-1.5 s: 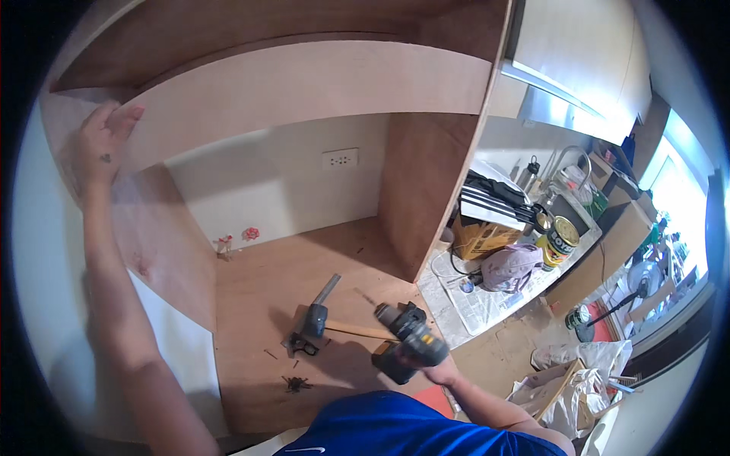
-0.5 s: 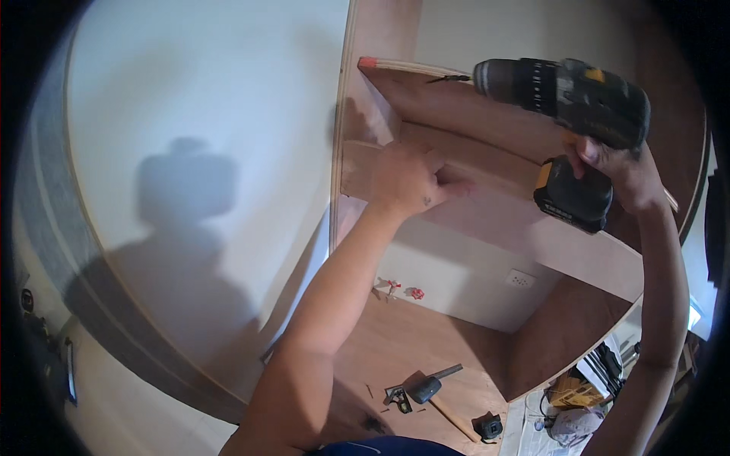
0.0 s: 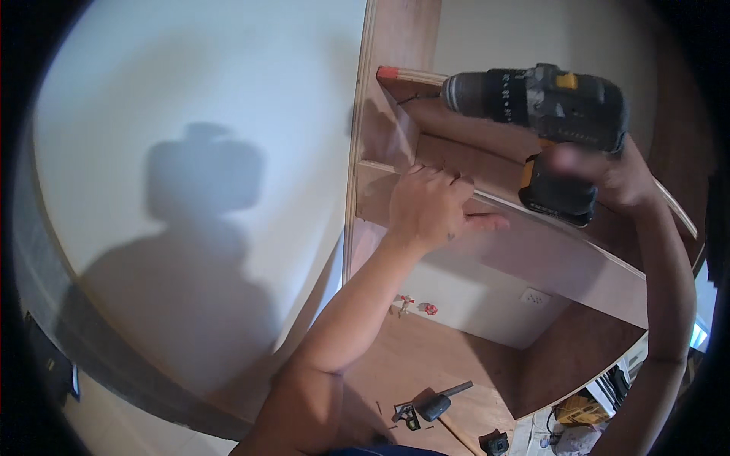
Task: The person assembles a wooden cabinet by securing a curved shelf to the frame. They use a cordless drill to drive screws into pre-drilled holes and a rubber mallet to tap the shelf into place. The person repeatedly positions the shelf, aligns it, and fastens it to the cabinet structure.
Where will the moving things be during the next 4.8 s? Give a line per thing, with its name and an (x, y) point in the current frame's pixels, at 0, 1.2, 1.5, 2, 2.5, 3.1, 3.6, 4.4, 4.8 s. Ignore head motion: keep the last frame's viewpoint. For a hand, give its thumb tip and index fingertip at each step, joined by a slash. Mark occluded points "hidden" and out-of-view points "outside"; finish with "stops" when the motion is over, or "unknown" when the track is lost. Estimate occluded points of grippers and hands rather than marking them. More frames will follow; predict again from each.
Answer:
gray and yellow cordless drill: (554, 116) (495, 148) (494, 152) (490, 142) (487, 141) (484, 132) stops
black screw: (406, 100) (376, 157) (377, 162) (376, 160) (376, 162) (378, 159) stops
left hand: (503, 224)/(457, 198) (506, 230)/(459, 207) (506, 229)/(461, 203) (502, 229)/(458, 202) (506, 227)/(463, 200) (506, 223)/(466, 194) (505, 223)/(476, 185) (500, 224)/(456, 199) (502, 223)/(459, 196)
right hand: (553, 156)/(546, 133) (492, 187)/(491, 146) (491, 192)/(483, 145) (489, 179)/(485, 141) (486, 173)/(484, 148) (482, 160)/(480, 150) (479, 152)/(478, 148) (479, 158)/(476, 151) (483, 156)/(480, 150)

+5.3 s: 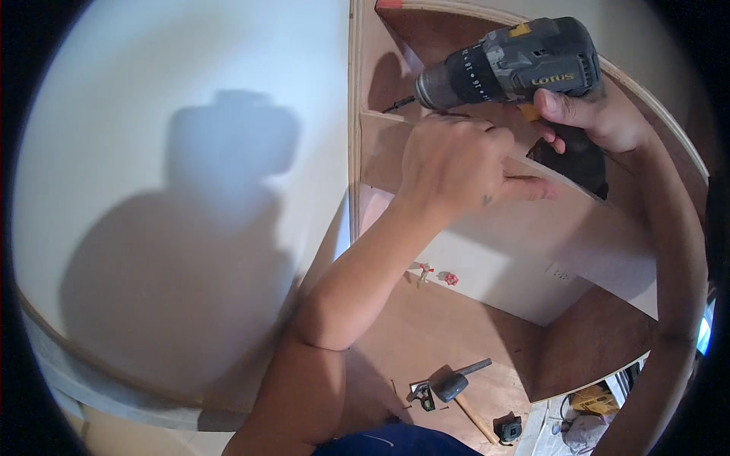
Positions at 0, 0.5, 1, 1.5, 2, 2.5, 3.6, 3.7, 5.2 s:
left hand: (549, 195)/(493, 158) (553, 199)/(496, 161) (550, 196)/(492, 161) (556, 195)/(539, 138) (556, 197)/(530, 140) (559, 196)/(518, 145) (559, 192)/(530, 141) (560, 192)/(534, 142) (550, 191)/(519, 140)
right hand: (534, 99)/(518, 95) (528, 95)/(517, 96) (528, 98)/(519, 97) (546, 82)/(517, 98) (550, 84)/(512, 89) (547, 84)/(514, 88) (544, 74)/(520, 85) (544, 73)/(520, 86) unknown

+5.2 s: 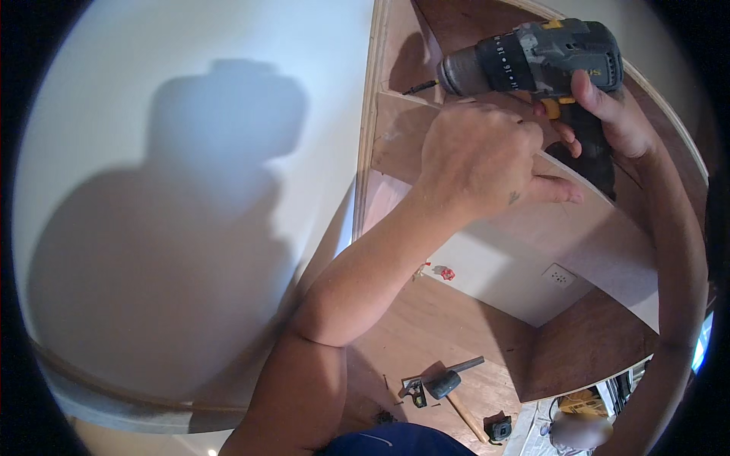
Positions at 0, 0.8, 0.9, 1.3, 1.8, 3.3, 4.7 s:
gray and yellow cordless drill: hidden (557, 71) (557, 73) (553, 72) (547, 67) (537, 66) (578, 55)
left hand: (570, 200)/(543, 144) (575, 201)/(551, 146) (574, 200)/(548, 146) (566, 197)/(550, 152) (573, 201)/(545, 148) (572, 199)/(533, 145) (562, 201)/(507, 155)

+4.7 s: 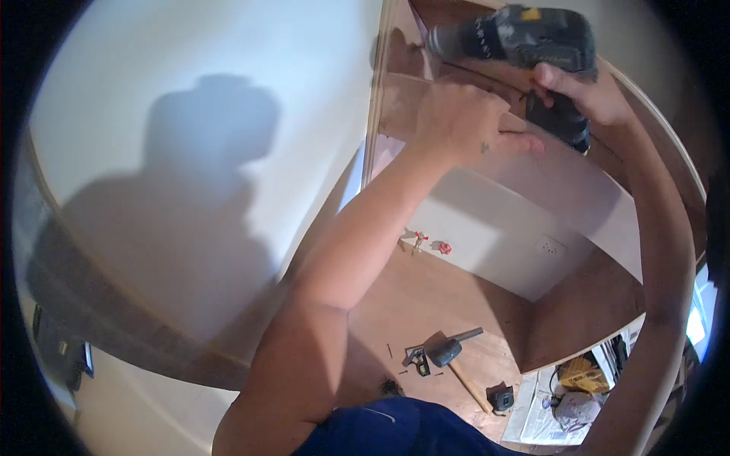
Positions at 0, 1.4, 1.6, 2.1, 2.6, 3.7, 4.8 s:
gray and yellow cordless drill: (532, 46) (435, 410) (432, 429) (428, 427) (437, 431) (430, 403) (499, 397)
black screw: (403, 372) (403, 372) (403, 372) (398, 362) hidden hidden (570, 374)
left hand: (531, 152)/(487, 123) (442, 399)/(431, 374) (423, 407)/(415, 395) (392, 364)/(392, 361) (443, 412)/(440, 412) (441, 425)/(431, 410) (500, 410)/(504, 392)
right hand: (534, 69)/(531, 59) (437, 433)/(442, 404) (446, 441)/(444, 417) (445, 435)/(442, 420) (452, 415)/(448, 409) (445, 399)/(442, 404) (570, 372)/(567, 371)

